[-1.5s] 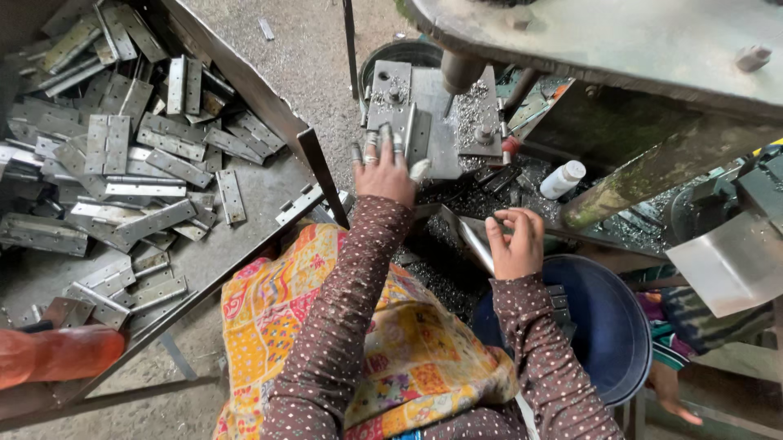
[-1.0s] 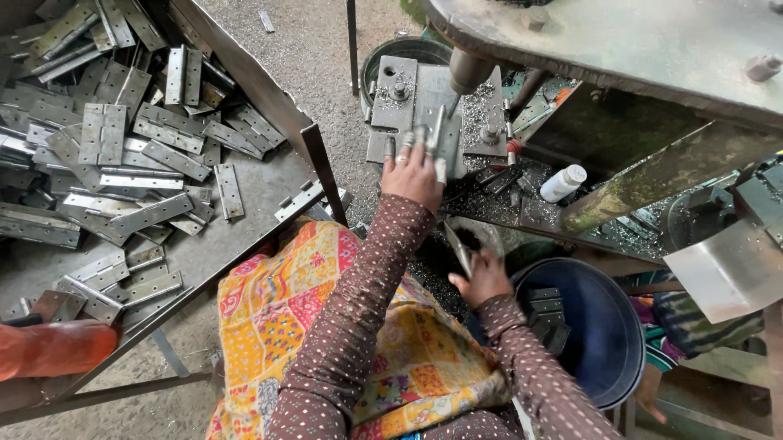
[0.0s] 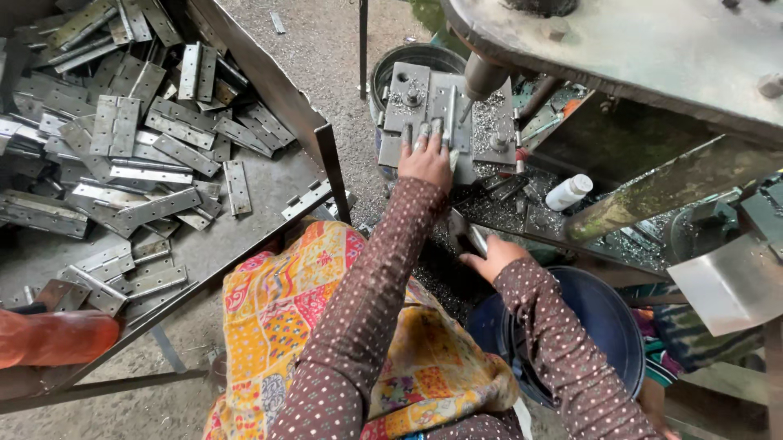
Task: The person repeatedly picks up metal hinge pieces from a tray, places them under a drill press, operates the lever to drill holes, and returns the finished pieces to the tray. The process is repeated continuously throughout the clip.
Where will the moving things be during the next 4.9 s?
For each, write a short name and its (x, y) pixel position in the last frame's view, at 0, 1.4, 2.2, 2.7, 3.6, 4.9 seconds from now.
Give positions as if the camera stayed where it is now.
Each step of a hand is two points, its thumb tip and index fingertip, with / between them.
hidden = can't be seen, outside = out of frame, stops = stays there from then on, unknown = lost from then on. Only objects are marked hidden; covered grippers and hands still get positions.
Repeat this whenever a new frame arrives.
metal drill press lever: (470, 236) (479, 232) (477, 238) (473, 244) (469, 246) (469, 257)
steel hinge: (449, 114) (452, 92) (452, 92) (452, 92) (452, 92) hidden
steel hinge: (237, 187) (237, 174) (276, 163) (453, 165) (454, 134) (458, 114)
left hand: (445, 161)/(442, 148) (260, 181)/(244, 171) (258, 178)/(239, 165) (457, 212)/(442, 192) (447, 177)/(440, 159) (454, 156)/(450, 146)
right hand: (464, 263)/(491, 252) (478, 260)/(506, 263) (475, 263)/(498, 260) (468, 266)/(494, 259) (466, 271)/(485, 271) (463, 276)/(487, 261)

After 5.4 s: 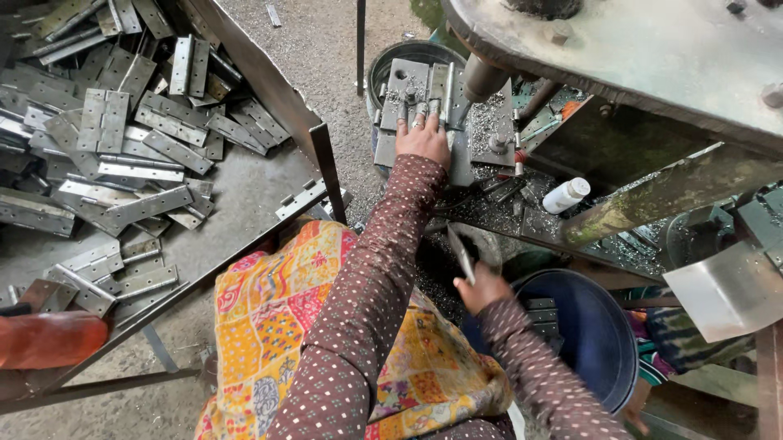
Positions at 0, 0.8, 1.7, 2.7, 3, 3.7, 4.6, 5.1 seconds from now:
metal drill press lever: (461, 253) (479, 251) (478, 247) (463, 247) (464, 255) (468, 242) (465, 200) (465, 200)
steel hinge: (447, 94) (454, 180) (433, 142) (447, 122) (447, 129) (453, 101) hidden hidden
left hand: (441, 135)/(438, 128) (448, 200)/(452, 187) (429, 166)/(409, 141) (441, 155)/(440, 143) (438, 170)/(436, 154) (448, 150)/(444, 140) (288, 206)/(293, 207) (282, 207)/(284, 205)
right hand: (458, 283)/(476, 280) (495, 233)/(518, 220) (491, 236)/(508, 227) (458, 277)/(484, 264) (456, 284)/(483, 276) (465, 273)/(491, 265) (397, 279)/(403, 263) (321, 372)/(268, 361)

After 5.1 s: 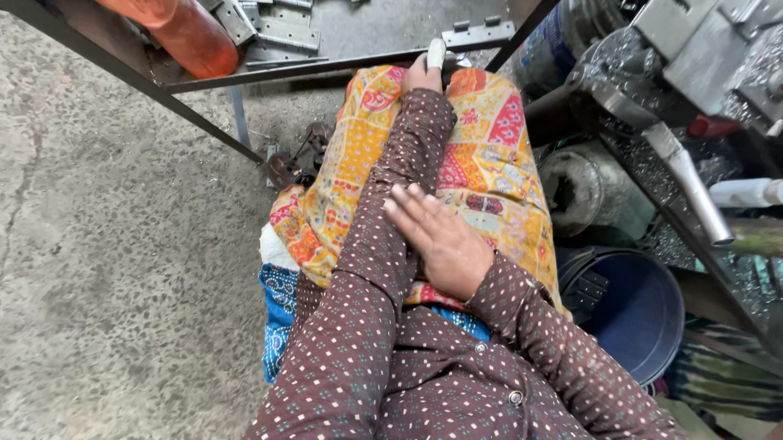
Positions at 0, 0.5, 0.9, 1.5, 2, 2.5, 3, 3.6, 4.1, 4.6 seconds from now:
metal drill press lever: (675, 161) (675, 161) (675, 161) (675, 161) (662, 186) (649, 179) (617, 199) (595, 214) (587, 208) (597, 201)
steel hinge: outside outside outside outside outside outside (758, 9) (745, 78) (739, 74) (747, 58)
left hand: (439, 57)/(437, 58) (437, 49)/(431, 43) (417, 37)/(407, 28) (409, 22)/outside outside outside (684, 41)/(694, 4) (676, 112)/(684, 85) (665, 113)/(667, 96) (667, 101)/(658, 93)
right hand: (430, 241)/(392, 202) (430, 282)/(403, 247) (431, 205)/(441, 164) (470, 229)/(464, 202) (665, 211)/(668, 223) (647, 205)/(659, 227) (605, 226)/(628, 238) (585, 230)/(600, 247) (571, 229)/(589, 238) (579, 229)/(599, 238)

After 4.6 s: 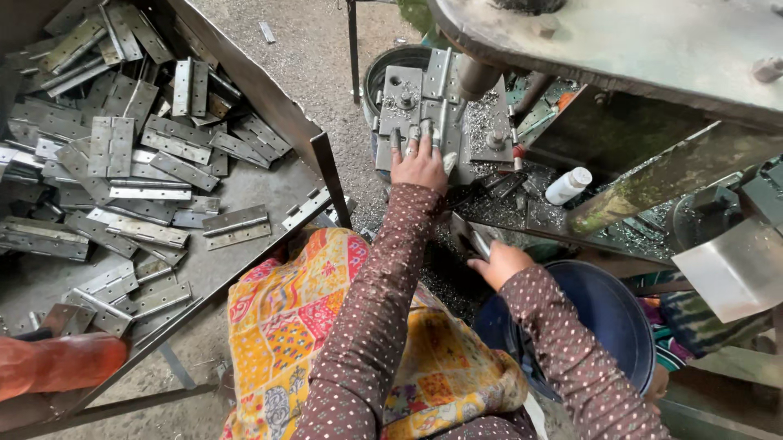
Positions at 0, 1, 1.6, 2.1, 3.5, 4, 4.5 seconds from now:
metal drill press lever: (471, 237) (466, 250) (465, 243) (479, 245) (468, 235) (467, 238) (466, 259)
steel hinge: (442, 125) (440, 116) (436, 103) (475, 189) (438, 141) (436, 134) (435, 135)
left hand: (434, 164)/(430, 159) (441, 160)/(433, 147) (433, 145)/(431, 135) (455, 193)/(453, 186) (435, 169)/(429, 161) (441, 167)/(430, 156) (435, 174)/(430, 163)
right hand: (472, 269)/(494, 263) (463, 273)/(486, 265) (467, 266)/(487, 262) (497, 229)/(510, 218) (467, 265)/(492, 247) (468, 269)/(492, 254) (464, 285)/(488, 263)

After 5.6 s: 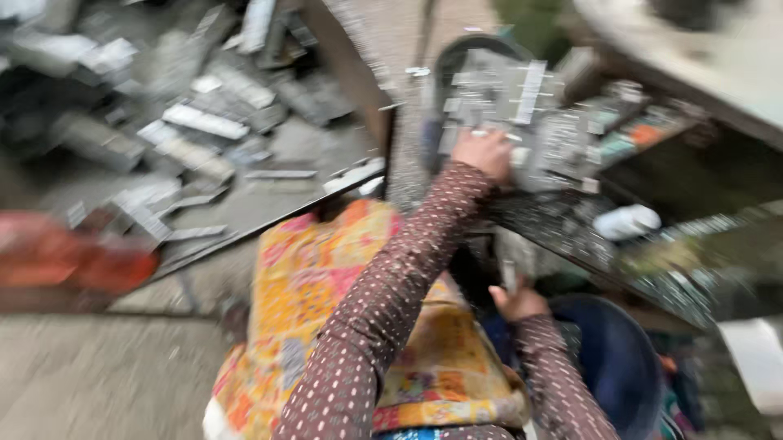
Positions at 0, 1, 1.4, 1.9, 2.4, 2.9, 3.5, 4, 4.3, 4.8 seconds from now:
metal drill press lever: (507, 266) (519, 250) (514, 250) (500, 267) (505, 251) (514, 246) (514, 248) (519, 247) (538, 262) (532, 261)
steel hinge: (281, 177) (335, 127) (510, 158) (524, 141) (524, 120) (531, 115) (534, 98) (528, 111) (525, 192) (500, 139)
left hand: (505, 159)/(509, 144) (314, 144)/(323, 113) (501, 194)/(495, 166) (505, 177)/(503, 159) (508, 153)/(505, 143) (512, 163)/(510, 152) (511, 145)/(509, 138) (506, 167)/(507, 153) (510, 217)/(514, 204) (502, 164)/(510, 141)
right hand: (491, 289)/(519, 276) (508, 274)/(535, 272) (502, 271)/(534, 261) (492, 283)/(514, 278) (496, 277)/(521, 273) (502, 273)/(533, 267) (503, 276)/(530, 275) (521, 257)/(543, 250) (554, 243)/(578, 237) (554, 245)/(572, 241)

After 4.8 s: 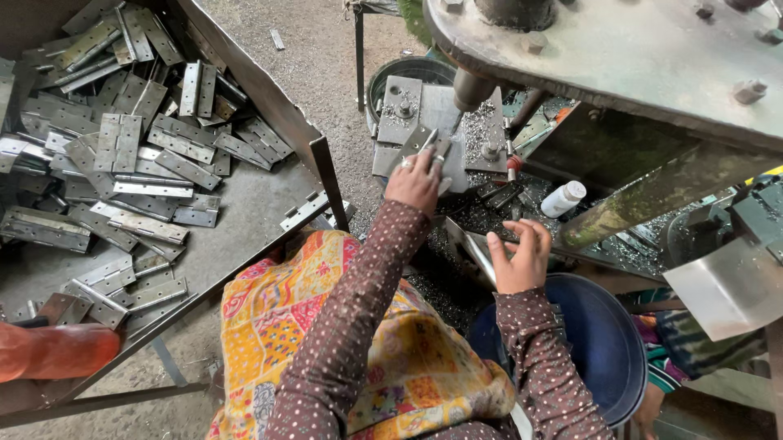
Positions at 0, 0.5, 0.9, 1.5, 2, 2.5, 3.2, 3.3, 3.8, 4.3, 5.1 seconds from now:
metal drill press lever: (477, 253) (468, 248) (466, 257) (466, 259) (459, 259) (462, 256) (470, 258) (469, 254) (484, 232) (480, 228) (472, 246)
steel hinge: (422, 149) (440, 145) (440, 152) (443, 141) (440, 118) (439, 102) stops
steel hinge: (153, 187) (153, 187) (153, 187) (153, 187) (153, 187) (153, 187) (153, 187) (153, 187) (159, 189) (204, 199) (437, 159)
left hand: (431, 171)/(433, 149) (440, 180)/(430, 164) (435, 181)/(429, 171) (435, 180)/(430, 166) (441, 172)/(436, 160) (437, 158)/(434, 147) (437, 157)/(439, 142) (398, 152)/(400, 137) (153, 197)/(152, 166) (211, 217)/(210, 211) (431, 177)/(425, 162)
right hand: (491, 234)/(508, 226) (468, 260)/(490, 242) (459, 279)/(484, 260) (460, 284)/(487, 270) (454, 285)/(477, 268) (457, 286)/(478, 279) (463, 282)/(482, 264) (466, 272)/(486, 264) (488, 260)/(509, 258) (479, 253)/(500, 253) (468, 269)/(495, 258)

